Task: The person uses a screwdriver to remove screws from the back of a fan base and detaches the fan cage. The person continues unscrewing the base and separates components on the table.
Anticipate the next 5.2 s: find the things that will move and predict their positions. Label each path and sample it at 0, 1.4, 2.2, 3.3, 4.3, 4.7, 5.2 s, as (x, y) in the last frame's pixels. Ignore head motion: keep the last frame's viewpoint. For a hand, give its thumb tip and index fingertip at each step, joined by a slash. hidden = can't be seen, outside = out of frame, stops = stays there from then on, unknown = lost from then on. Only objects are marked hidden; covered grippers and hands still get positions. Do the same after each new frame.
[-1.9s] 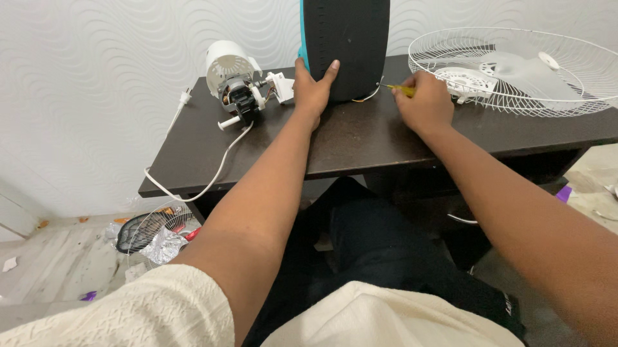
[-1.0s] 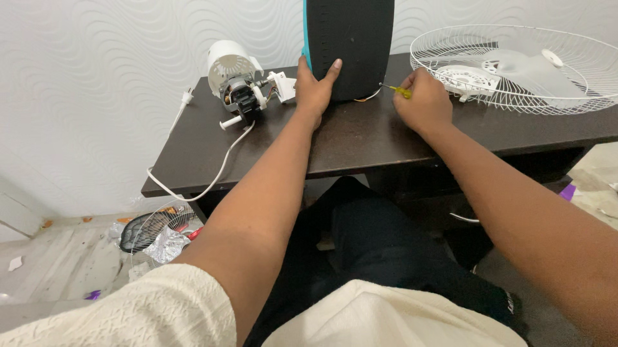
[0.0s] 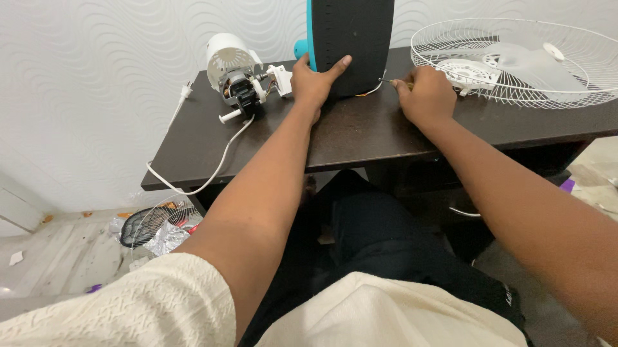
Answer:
left hand: (351, 61)/(328, 59) (354, 63)/(330, 66) (355, 65)/(330, 68) (355, 68)/(330, 68) (350, 57)/(321, 59) (341, 48)/(320, 55) (339, 48)/(320, 56)
right hand: (394, 84)/(407, 87) (399, 85)/(408, 77) (395, 80)/(405, 82) (401, 76)/(399, 88) (400, 76)/(402, 75) stops

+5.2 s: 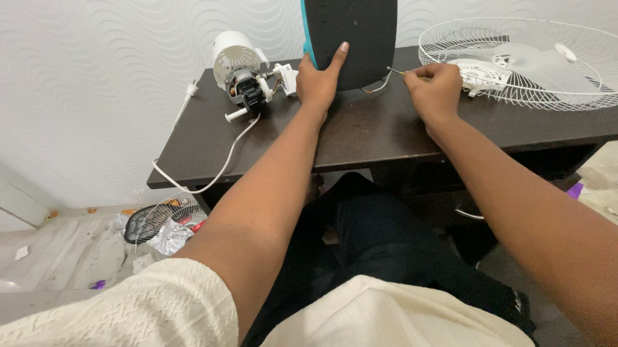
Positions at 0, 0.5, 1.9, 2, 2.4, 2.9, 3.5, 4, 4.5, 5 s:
turquoise fan base: (351, 37) (365, 43) (375, 56) (372, 56) (368, 61) (369, 64) (364, 74) (364, 77) (360, 68) (362, 59)
yellow screwdriver: (409, 75) (406, 86) (444, 67) (447, 63) (441, 57) (430, 65) (410, 78) (414, 75) (375, 93) (368, 91)
left hand: (347, 47)/(327, 55) (359, 58)/(334, 63) (359, 77)/(336, 64) (347, 80)/(336, 64) (328, 84)/(333, 60) (327, 63)/(327, 61) (328, 71)/(326, 63) (338, 74)/(334, 63) (273, 73)/(243, 49) (278, 106)/(236, 67)
right hand: (408, 75)/(410, 76) (403, 82)/(412, 88) (456, 47)/(450, 56) (440, 46)/(443, 47) (423, 57)/(423, 47) (408, 67)/(420, 53) (393, 77)/(404, 70) (400, 77)/(402, 78) (361, 117)/(368, 89) (363, 95)/(364, 79)

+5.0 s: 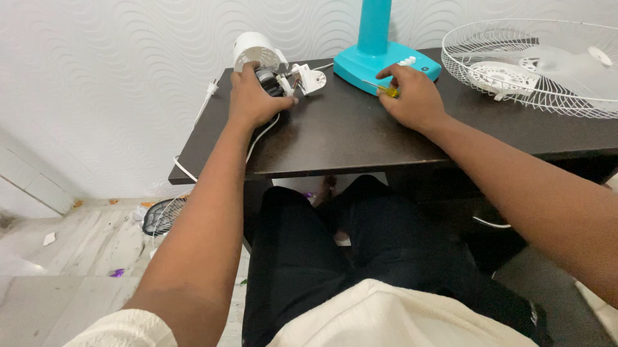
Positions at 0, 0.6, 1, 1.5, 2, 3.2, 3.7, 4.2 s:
yellow screwdriver: (385, 90) (403, 75) (397, 80) (400, 77) (406, 82) (494, 63) (496, 43) (406, 79)
fan motor with white bracket and cord: (276, 83) (337, 88) (334, 87) (335, 87) (353, 89) (336, 92) stops
left hand: (294, 104)/(254, 64) (350, 115)/(325, 62) (348, 117)/(317, 54) (350, 117)/(314, 53) (374, 74)/(360, 43) (461, 95)/(465, 71) (459, 77)/(458, 68) (343, 118)/(341, 51)
right hand: (380, 94)/(382, 78) (384, 77)/(383, 68) (376, 93)/(375, 76) (380, 95)/(383, 74) (390, 94)/(396, 84) (488, 83)/(500, 63) (484, 55)/(494, 51) (385, 89)/(385, 89)

